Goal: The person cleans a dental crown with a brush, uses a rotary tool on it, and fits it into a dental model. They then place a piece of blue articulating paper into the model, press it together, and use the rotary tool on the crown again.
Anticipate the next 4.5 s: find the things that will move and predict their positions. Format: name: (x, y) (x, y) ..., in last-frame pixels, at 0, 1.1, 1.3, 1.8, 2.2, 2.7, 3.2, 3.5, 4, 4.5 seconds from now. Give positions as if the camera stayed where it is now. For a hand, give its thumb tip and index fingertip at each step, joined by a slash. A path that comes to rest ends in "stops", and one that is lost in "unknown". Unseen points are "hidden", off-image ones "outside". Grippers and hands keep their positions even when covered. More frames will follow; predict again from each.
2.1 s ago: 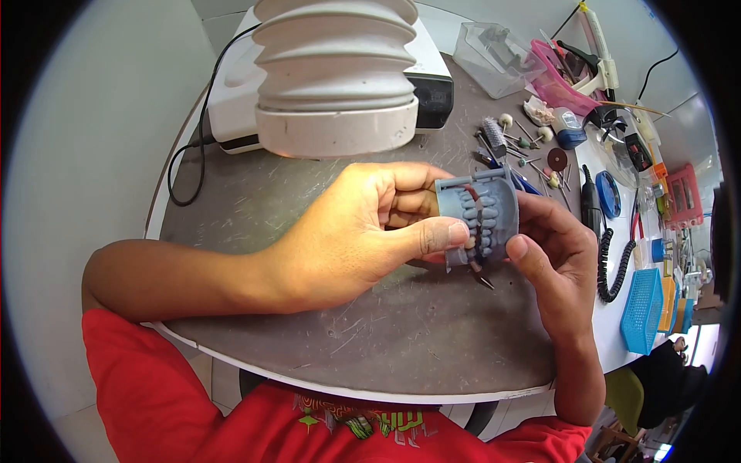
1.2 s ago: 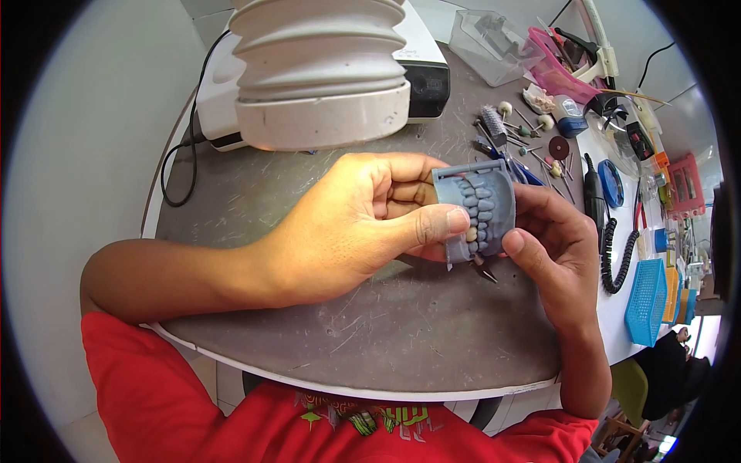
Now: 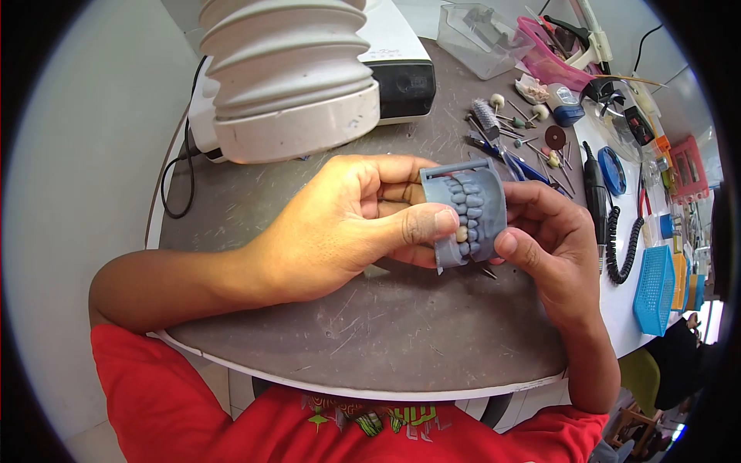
grey lower dental arch model: (442, 208) (442, 212) (442, 211) (440, 215) (448, 246) (450, 261) (452, 258) (453, 255) (444, 263) (426, 269)
grey upper dental arch model: (486, 210) (484, 211) (484, 210) (531, 185) (513, 196) stops
ivory dental crown: (461, 234) (461, 239) (462, 239) (461, 238) (466, 264) (466, 277) (465, 275) (466, 273) (461, 277) (442, 275)
left hand: (456, 214)/(454, 187) (457, 228)/(457, 183) (456, 228)/(456, 181) (448, 240)/(450, 199) (447, 269)/(451, 232) (462, 288)/(454, 241) (456, 282)/(454, 238) (451, 281)/(450, 243) (434, 290)/(445, 258) (427, 287)/(431, 262)
right hand: (495, 238)/(486, 187) (491, 245)/(490, 191) (491, 244)/(489, 189) (535, 211)/(549, 171) (604, 435)/(587, 443) unknown

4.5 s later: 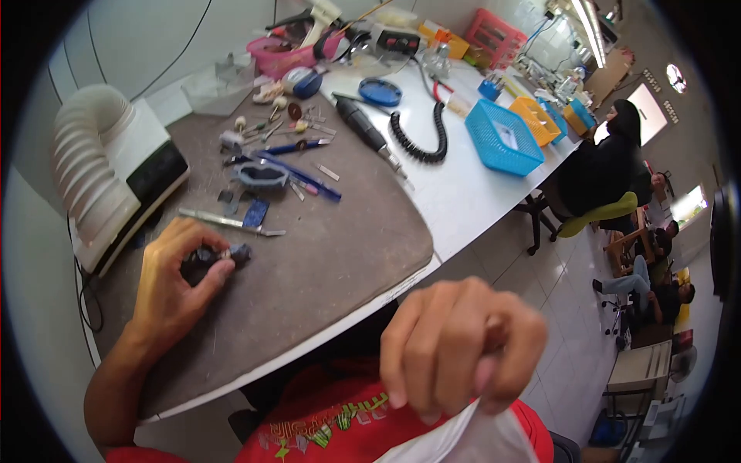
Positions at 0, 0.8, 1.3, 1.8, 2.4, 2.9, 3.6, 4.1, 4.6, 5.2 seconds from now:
grey lower dental arch model: (212, 256) (219, 260) (227, 267) (228, 267) (229, 272) (231, 277) (227, 269) (232, 273) stops
ivory dental crown: (226, 253) (227, 259) (234, 269) (234, 270) (234, 274) (234, 276) (235, 270) (202, 229) (199, 225) (196, 223)
black rotary tool handpiece: (367, 131) (367, 131) (367, 131) (367, 131) (367, 131) (367, 131) (367, 131) (363, 127) (397, 92) (302, 199)
left hand: (221, 267)/(212, 250) (221, 271)/(216, 255) (226, 277)/(222, 261) (227, 281)/(222, 263) (228, 284)/(220, 267) (231, 289)/(221, 270) (228, 278)/(222, 267) (201, 239)/(204, 224) (196, 235)/(205, 220) (194, 230)/(200, 218)
right hand: (507, 400)/(492, 413) (253, 272)/(241, 251) (261, 270)/(248, 257) (263, 267)/(250, 257) (266, 268)/(248, 261) (263, 268)/(249, 258) (258, 274)/(249, 260) (365, 140)/(406, 142) (373, 96)/(373, 122) (225, 225)/(235, 192)

